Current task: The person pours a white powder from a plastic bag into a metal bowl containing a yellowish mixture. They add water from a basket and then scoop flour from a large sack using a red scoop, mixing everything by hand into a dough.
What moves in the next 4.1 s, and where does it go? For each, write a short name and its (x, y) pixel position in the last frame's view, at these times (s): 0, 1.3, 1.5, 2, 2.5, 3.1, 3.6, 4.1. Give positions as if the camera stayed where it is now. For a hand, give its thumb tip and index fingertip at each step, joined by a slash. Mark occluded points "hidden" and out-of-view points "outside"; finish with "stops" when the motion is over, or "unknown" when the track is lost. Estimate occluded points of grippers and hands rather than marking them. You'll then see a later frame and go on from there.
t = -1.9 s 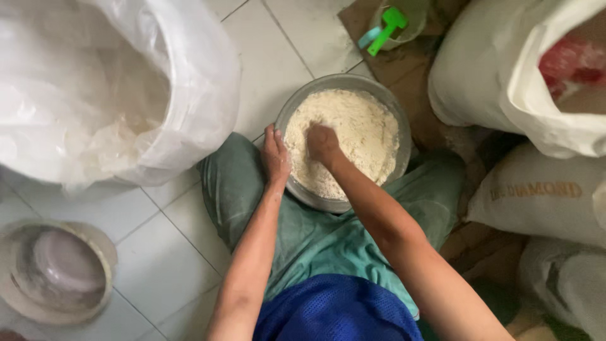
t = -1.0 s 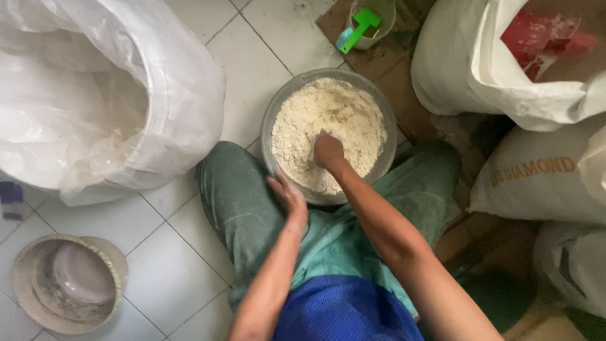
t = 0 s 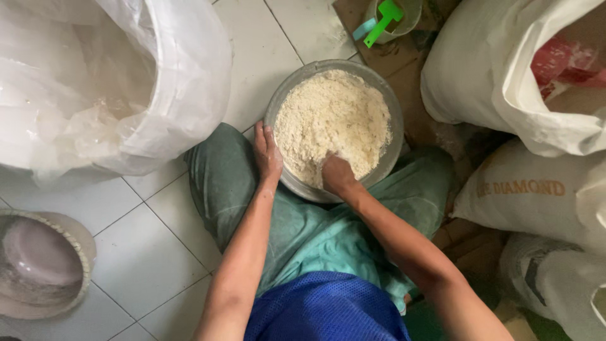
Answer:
grey metal mixing bowl: (333, 131) (333, 140) (336, 141) (336, 141) (336, 141) (337, 143) (343, 118) (347, 124)
pale yellow flour dough: (332, 128) (332, 137) (333, 139) (333, 138) (334, 141) (334, 143) (338, 114) (343, 124)
left hand: (267, 121)/(266, 112) (265, 141)/(261, 128) (270, 125)/(270, 112) (271, 121)/(271, 110) (270, 125)/(272, 116) (271, 123)/(273, 111) (283, 141)/(278, 138) (283, 139)/(281, 148)
right hand: (324, 171)/(325, 166) (315, 166)/(311, 161) (337, 153)/(335, 145) (323, 149)/(322, 144) (335, 140)/(338, 129) (311, 163)/(311, 155) (305, 142)/(307, 147) (320, 138)/(322, 123)

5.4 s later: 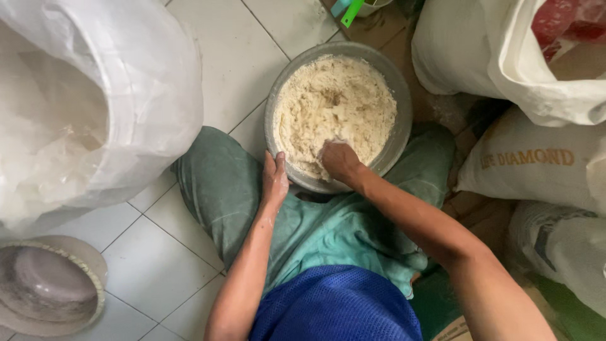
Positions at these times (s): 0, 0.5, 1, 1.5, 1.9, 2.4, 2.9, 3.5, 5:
grey metal mixing bowl: (338, 117) (339, 116) (338, 118) (341, 122) (322, 111) (306, 108) (333, 126) stops
left hand: (280, 153)/(273, 148) (278, 141)/(266, 135) (271, 139)/(272, 135) (274, 138)/(266, 127) (265, 147)/(257, 134) (264, 130)/(259, 120) (276, 152)/(265, 143) (266, 140)/(257, 128) (269, 119)/(272, 106)
right hand: (326, 155)/(325, 151) (324, 132)/(322, 132) (308, 126)/(311, 109) (343, 150)/(343, 142) (329, 109)/(330, 98) (347, 93)/(343, 89) (318, 156)/(317, 153) (319, 146)/(317, 141) (336, 149)/(335, 145)

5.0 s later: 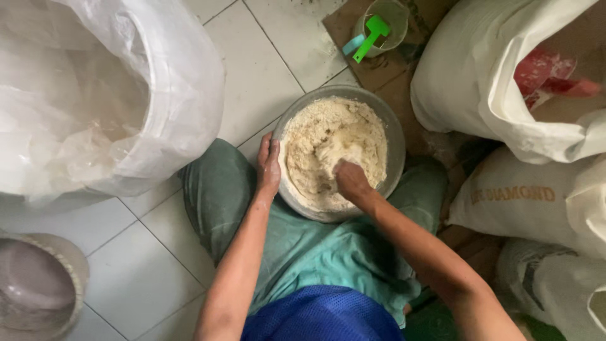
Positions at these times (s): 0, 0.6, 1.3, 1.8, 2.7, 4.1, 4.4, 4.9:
grey metal mixing bowl: (338, 153) (339, 151) (338, 146) (338, 146) (346, 140) (362, 143) stops
pale yellow flour dough: (335, 153) (334, 152) (334, 146) (334, 149) (339, 141) (348, 148) stops
left hand: (275, 139)/(279, 128) (276, 137)/(277, 126) (274, 137)/(277, 127) (273, 141)/(276, 131) (287, 146)/(275, 142) (310, 106)/(311, 92) stops
right hand: (336, 175)/(335, 171) (323, 160)/(322, 157) (323, 156)/(321, 145) (308, 159)/(311, 156) (343, 140)/(343, 143) (357, 155)/(363, 155) (354, 145)/(357, 141) (327, 157)/(328, 157)

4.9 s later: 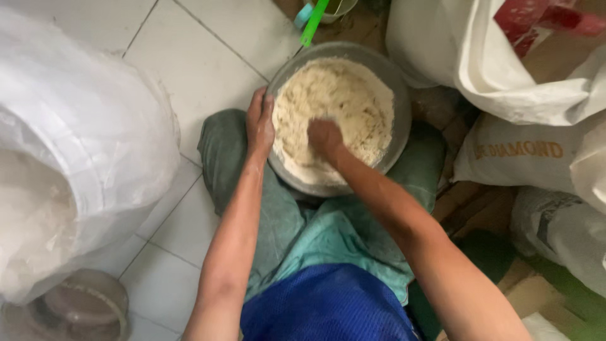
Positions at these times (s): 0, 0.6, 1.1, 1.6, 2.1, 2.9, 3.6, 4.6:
left hand: (270, 91)/(274, 80) (275, 88)/(277, 77) (274, 82)/(271, 69) (268, 94)/(268, 83) (275, 108)/(265, 88) (274, 100)/(272, 85) (272, 95)/(270, 81) (277, 99)/(277, 85)
right hand: (311, 136)/(312, 136) (320, 138)/(324, 120) (334, 148)/(336, 144) (320, 107)/(322, 109) (337, 153)/(337, 153) (336, 145)/(337, 139) (320, 129)/(322, 127) (316, 165)/(316, 164)

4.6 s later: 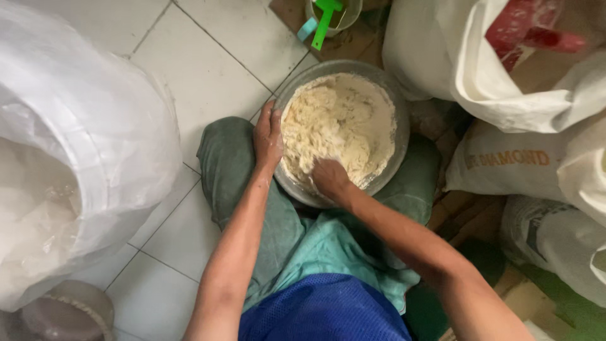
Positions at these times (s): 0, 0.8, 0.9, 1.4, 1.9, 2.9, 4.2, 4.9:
left hand: (278, 108)/(278, 95) (282, 103)/(280, 90) (281, 104)/(279, 92) (280, 103)/(280, 90) (272, 114)/(270, 105) (267, 115)/(268, 105) (275, 111)/(272, 94) (277, 109)/(275, 95)
right hand: (313, 174)/(314, 173) (348, 154)/(347, 154) (328, 136)/(330, 132) (344, 158)/(344, 157) (322, 136)/(324, 135) (343, 126)/(346, 124) (340, 133)/(344, 121) (348, 188)/(347, 185)

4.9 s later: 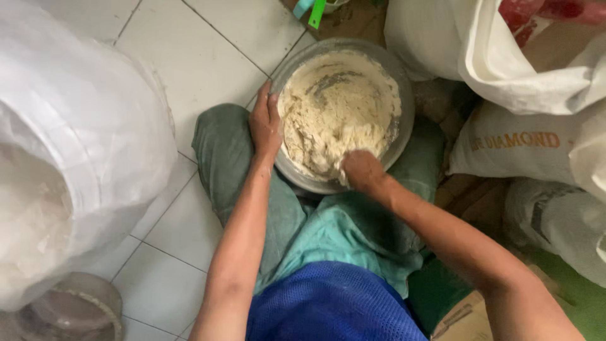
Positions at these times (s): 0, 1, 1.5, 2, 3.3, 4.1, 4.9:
left hand: (273, 93)/(271, 78) (283, 75)/(281, 63) (273, 87)/(270, 74) (273, 95)/(270, 84) (278, 89)/(274, 77) (280, 84)/(276, 70) (309, 60)/(311, 49)
right hand: (349, 173)/(347, 170) (338, 128)/(348, 118) (329, 126)/(332, 113) (310, 140)/(311, 140) (319, 165)/(321, 158) (330, 144)/(331, 129) (332, 174)/(330, 171)

